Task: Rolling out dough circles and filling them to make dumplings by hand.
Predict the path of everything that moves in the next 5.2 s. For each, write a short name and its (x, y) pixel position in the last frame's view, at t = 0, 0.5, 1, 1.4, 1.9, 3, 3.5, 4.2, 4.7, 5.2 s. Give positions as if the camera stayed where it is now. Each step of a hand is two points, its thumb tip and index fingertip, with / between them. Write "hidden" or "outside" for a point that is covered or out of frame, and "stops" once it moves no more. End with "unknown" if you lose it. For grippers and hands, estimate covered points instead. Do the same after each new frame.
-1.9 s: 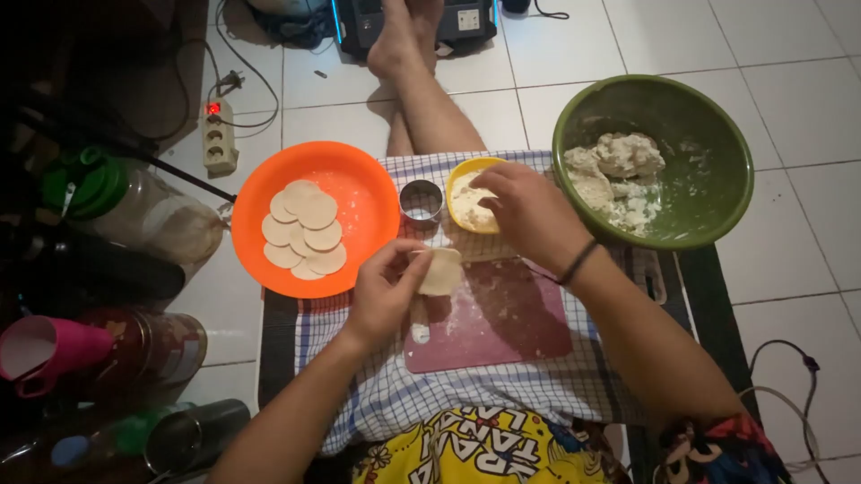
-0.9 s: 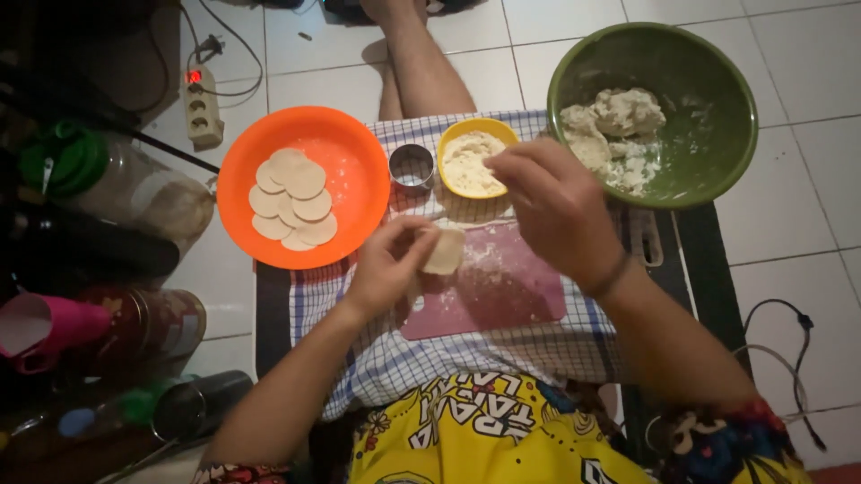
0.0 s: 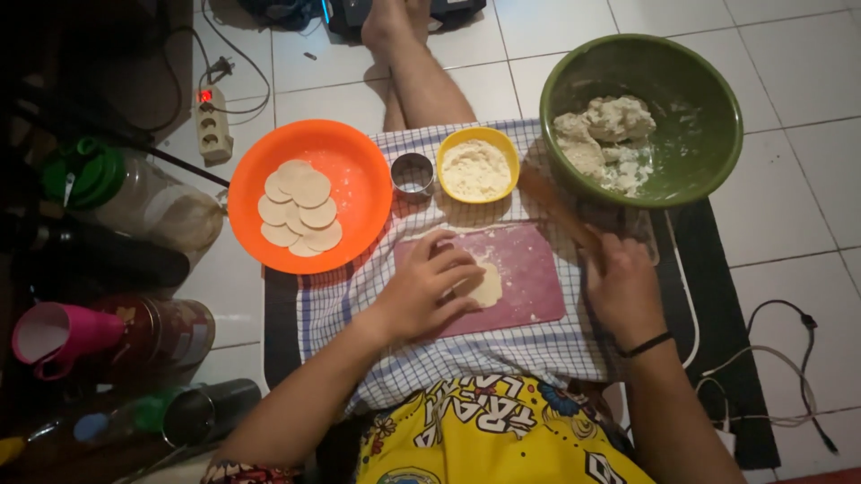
wooden rolling pin: (568, 219) (600, 242) (495, 280) (497, 288) (499, 289) (485, 249) (496, 282) (497, 296) (495, 289) (482, 263)
left hand: (484, 305)/(484, 274) (483, 305)/(485, 262) (469, 292)/(476, 255) (482, 330)/(473, 282) (495, 342)/(472, 282) (487, 246)/(457, 201) (492, 326)/(470, 267) (500, 344)/(472, 284) (498, 332)/(472, 272) (482, 265)/(462, 216)
right hand: (583, 255)/(598, 248) (621, 278)/(631, 251) (533, 294)/(525, 269) (507, 311)/(522, 262) (501, 331)/(528, 263) (490, 229)/(515, 185) (499, 309)/(520, 250) (502, 327)/(523, 269) (498, 311)/(519, 252) (490, 247)/(517, 198)

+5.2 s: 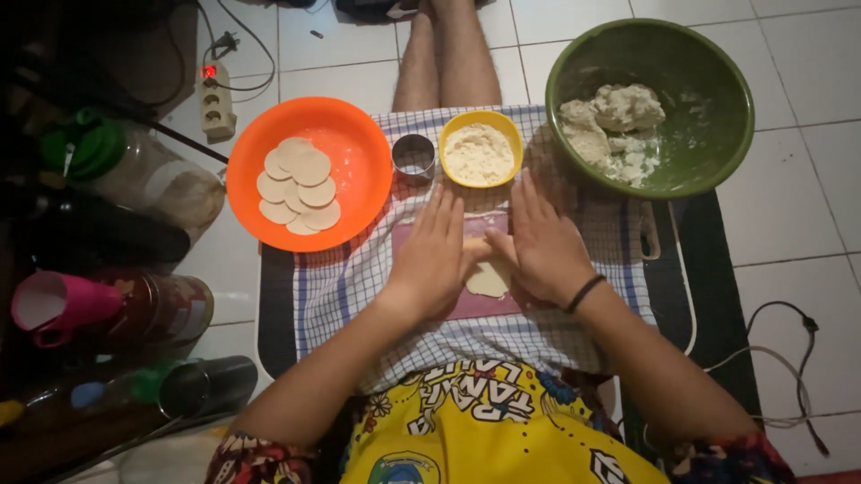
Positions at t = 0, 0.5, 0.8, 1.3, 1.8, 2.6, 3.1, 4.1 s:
wooden rolling pin: (479, 249) (489, 268) (486, 252) (484, 254) (492, 289) (495, 286) (488, 280) (474, 328)
left hand: (479, 250)/(459, 200) (501, 305)/(465, 240) (492, 274)/(461, 212) (492, 276)/(460, 218) (501, 344)/(472, 282) (497, 333)/(469, 269) (495, 310)/(465, 248) (494, 262)/(485, 263)
right hand: (488, 233)/(517, 183) (490, 279)/(511, 218) (496, 253)/(512, 197) (487, 257)/(510, 200) (495, 325)/(516, 264) (497, 313)/(520, 253) (497, 302)/(514, 240) (496, 334)/(493, 314)

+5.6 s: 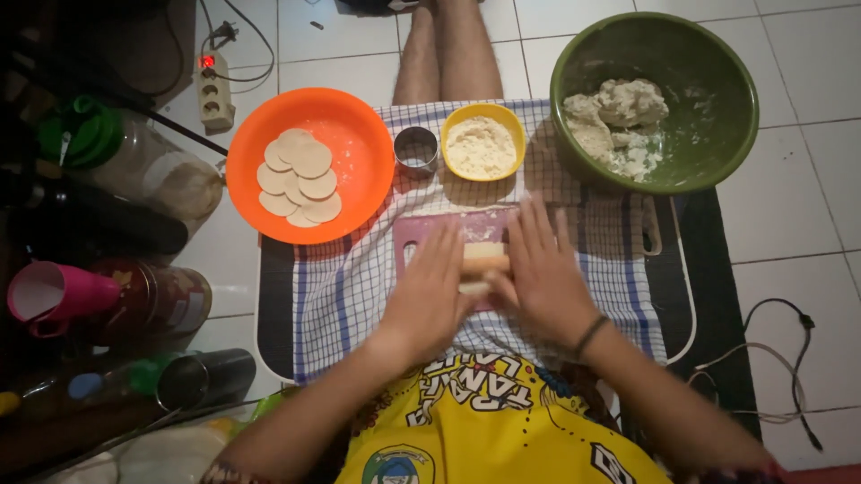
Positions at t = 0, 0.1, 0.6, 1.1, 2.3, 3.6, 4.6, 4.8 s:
wooden rolling pin: (484, 266) (487, 283) (479, 256) (479, 263) (492, 295) (485, 280) (483, 279) (486, 269)
left hand: (495, 289)/(463, 233) (491, 327)/(465, 266) (487, 267)/(461, 211) (491, 284)/(460, 224) (495, 350)/(472, 285) (493, 302)/(461, 242) (487, 311)/(472, 256) (488, 302)/(475, 249)
right hand: (485, 273)/(510, 213) (489, 302)/(511, 249) (488, 247)/(515, 195) (484, 252)/(505, 203) (487, 328)/(513, 268) (483, 295)/(513, 231) (490, 293)/(497, 256) (492, 284)/(498, 249)

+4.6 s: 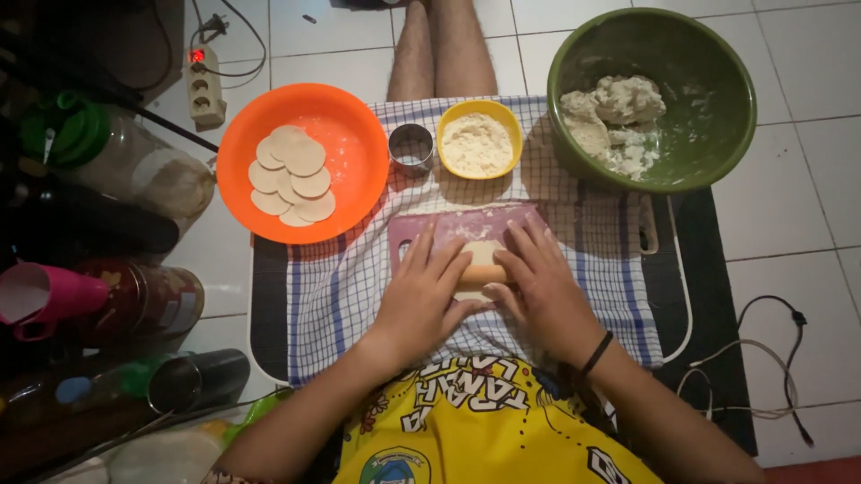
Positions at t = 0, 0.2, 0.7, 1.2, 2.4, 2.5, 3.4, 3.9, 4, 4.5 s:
wooden rolling pin: (482, 274) (485, 265) (487, 275) (486, 256) (484, 273) (485, 258) (483, 261) (480, 254) (479, 246) (482, 281)
left hand: (486, 306)/(471, 252) (486, 298)/(473, 244) (486, 306)/(466, 251) (486, 261)/(458, 204) (484, 296)/(462, 233) (482, 270)/(461, 211) (488, 276)/(460, 215) (488, 260)/(466, 208) (481, 243)/(456, 195) (488, 309)/(461, 249)
right hand: (489, 289)/(495, 252) (491, 279)/(496, 244) (492, 311)/(515, 245) (488, 269)/(513, 206) (487, 300)/(506, 232) (491, 264)/(508, 205) (486, 275)/(507, 213) (492, 252)/(502, 192) (487, 242)/(511, 187) (483, 305)/(504, 245)

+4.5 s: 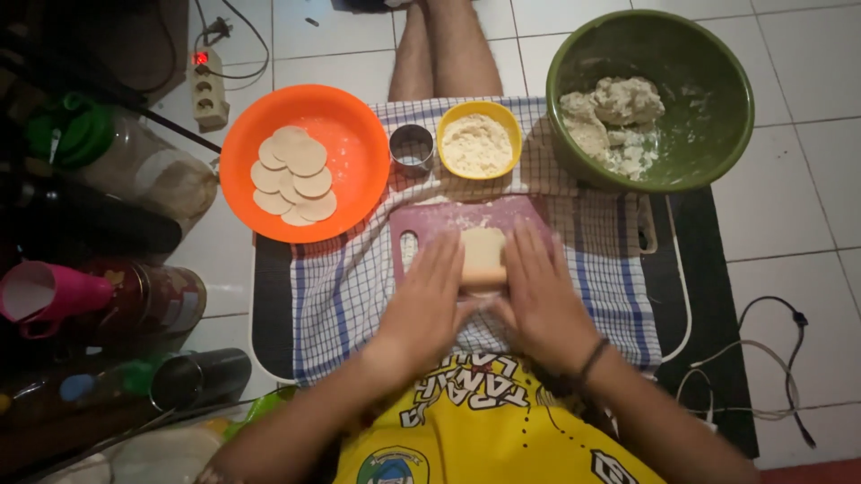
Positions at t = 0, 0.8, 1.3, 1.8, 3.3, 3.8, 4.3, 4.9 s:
wooden rolling pin: (483, 276) (481, 269) (486, 290) (479, 255) (528, 231) (530, 220) (542, 216) (539, 217)
left hand: (489, 304)/(462, 244) (483, 277)/(460, 220) (487, 337)/(466, 277) (481, 255)/(463, 200) (482, 300)/(495, 266) (496, 268)/(484, 251) (488, 265)/(485, 233) (480, 243)/(475, 235)
right hand: (483, 300)/(506, 239) (484, 276)/(502, 215) (479, 338)/(507, 265) (486, 254)/(501, 192) (549, 260)/(548, 234) (552, 250)/(556, 225) (560, 246)/(563, 226) (558, 248)/(564, 228)

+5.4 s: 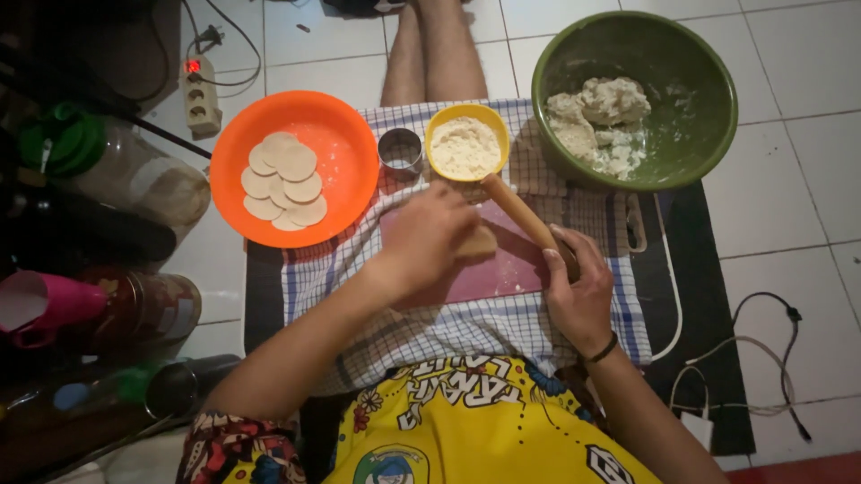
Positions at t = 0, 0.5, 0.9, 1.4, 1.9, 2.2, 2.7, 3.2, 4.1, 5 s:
flat piece of dough: (474, 242) (491, 244) (480, 258) (475, 264) (473, 257) (472, 255) (472, 257) (469, 247) stops
wooden rolling pin: (527, 222) (544, 210) (534, 212) (489, 250) (473, 279) (469, 281) (471, 279) (469, 271) (471, 256) (468, 249)
left hand: (475, 251)/(471, 228) (470, 263)/(476, 259) (449, 273)/(452, 275) (448, 288)/(442, 277) (463, 300)/(462, 265) (458, 295)/(457, 258) (458, 291)/(452, 267) (462, 293)/(451, 249) (470, 279)/(451, 219) (470, 260)/(446, 206)
right hand: (547, 250)/(550, 228) (558, 246)/(567, 219) (547, 246)/(556, 218) (516, 268)/(510, 248) (486, 294)/(477, 269) (484, 293)/(480, 269) (488, 294)/(483, 267) (476, 299)/(488, 253) (471, 289)/(494, 219) (466, 263)/(496, 199)

